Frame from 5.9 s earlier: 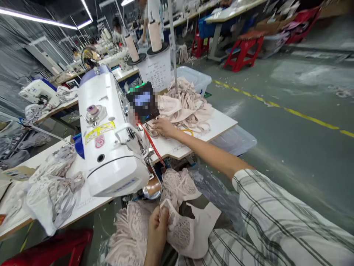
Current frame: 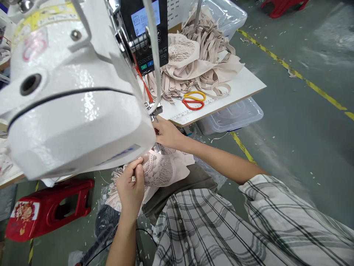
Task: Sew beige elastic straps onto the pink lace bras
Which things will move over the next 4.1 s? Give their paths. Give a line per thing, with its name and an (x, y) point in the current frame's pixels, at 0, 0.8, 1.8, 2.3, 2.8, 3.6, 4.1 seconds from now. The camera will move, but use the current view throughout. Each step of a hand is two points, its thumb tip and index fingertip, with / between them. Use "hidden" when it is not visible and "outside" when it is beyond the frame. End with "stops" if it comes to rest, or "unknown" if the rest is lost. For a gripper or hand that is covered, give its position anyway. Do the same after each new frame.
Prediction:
pink lace bra: (160, 168) (167, 161) (168, 161) (168, 160) (163, 160) (161, 164) (162, 164)
left hand: (139, 166)/(142, 160) (166, 168)/(157, 153) (163, 164)/(154, 151) (162, 164)/(155, 150) (148, 169)/(139, 160) (134, 167)/(131, 161) (134, 166)/(133, 161)
right hand: (146, 134)/(147, 134) (149, 134)/(151, 135) (151, 131)/(148, 131) (150, 132)/(148, 132) (158, 134)/(157, 131) (158, 149)/(159, 144) (155, 157)/(159, 148)

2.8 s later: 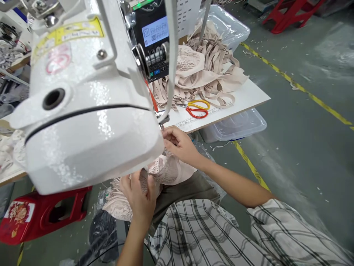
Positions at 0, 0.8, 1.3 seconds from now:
left hand: (150, 176)/(142, 166) (136, 173)/(132, 167) (136, 172)/(134, 167)
right hand: (162, 142)/(162, 138) (161, 157)/(163, 151) (159, 165)/(163, 155)

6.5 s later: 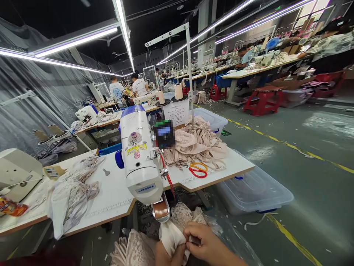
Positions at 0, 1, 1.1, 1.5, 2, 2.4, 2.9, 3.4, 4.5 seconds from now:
pink lace bra: (172, 236) (173, 232) (174, 232) (177, 229) (174, 231) (170, 235) (157, 231) (155, 214) (158, 214)
beige elastic strap: (186, 238) (187, 234) (188, 235) (189, 234) (187, 231) (185, 229) (169, 212) (168, 205) (169, 202)
left hand: (184, 243)/(183, 247) (182, 238)/(183, 237) (183, 239)/(183, 239) (185, 240)/(184, 244) (183, 235)/(182, 242) (176, 229)/(176, 231) (149, 252)/(143, 216) (164, 233)/(166, 214) (168, 230)/(168, 209)
right hand: (190, 246)/(188, 246) (191, 238)/(187, 232) (193, 239)/(188, 235) (193, 239)/(188, 235) (187, 238)/(189, 245) (183, 233)/(182, 237) (171, 218)/(169, 221) (168, 209)/(173, 210) (174, 209)/(167, 208)

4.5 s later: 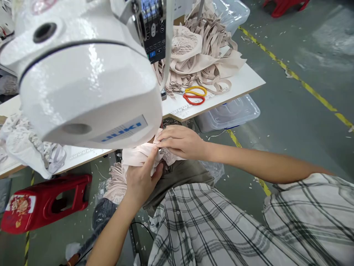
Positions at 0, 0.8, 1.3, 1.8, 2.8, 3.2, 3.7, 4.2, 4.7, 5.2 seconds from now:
pink lace bra: (145, 154) (142, 155) (144, 154) (145, 155) (145, 153) (180, 152) (165, 163) (167, 156) (172, 151) (170, 157)
beige elastic strap: (158, 139) hidden hidden hidden hidden (185, 141) (172, 151) (161, 160) hidden hidden
red and yellow scissors: (192, 95) (192, 95) (192, 95) (192, 95) (192, 95) (192, 95) (192, 95) (192, 95) (192, 95) (199, 109)
left hand: (157, 164)/(157, 147) (155, 160)/(151, 144) (156, 157)/(149, 141) (158, 157)/(149, 141) (159, 160)/(135, 147) (189, 186)/(182, 165) (162, 164)/(166, 175) (159, 164)/(163, 172) (161, 159)/(161, 168) (156, 161)/(157, 166)
right hand: (164, 145)/(156, 147) (148, 127)/(142, 118) unknown

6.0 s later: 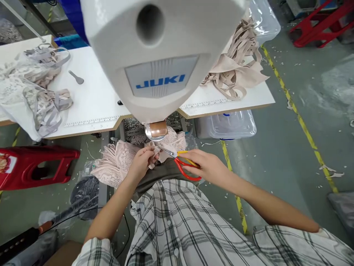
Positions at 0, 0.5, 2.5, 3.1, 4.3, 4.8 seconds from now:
pink lace bra: (166, 146) (163, 147) (151, 139) (148, 136) (150, 139) (151, 138)
red and yellow scissors: (184, 163) (175, 163) (217, 76) (217, 76) hidden hidden
right hand: (186, 165)/(179, 157) (177, 169)/(171, 156) (166, 126)/(169, 124) (161, 110)/(162, 110) unknown

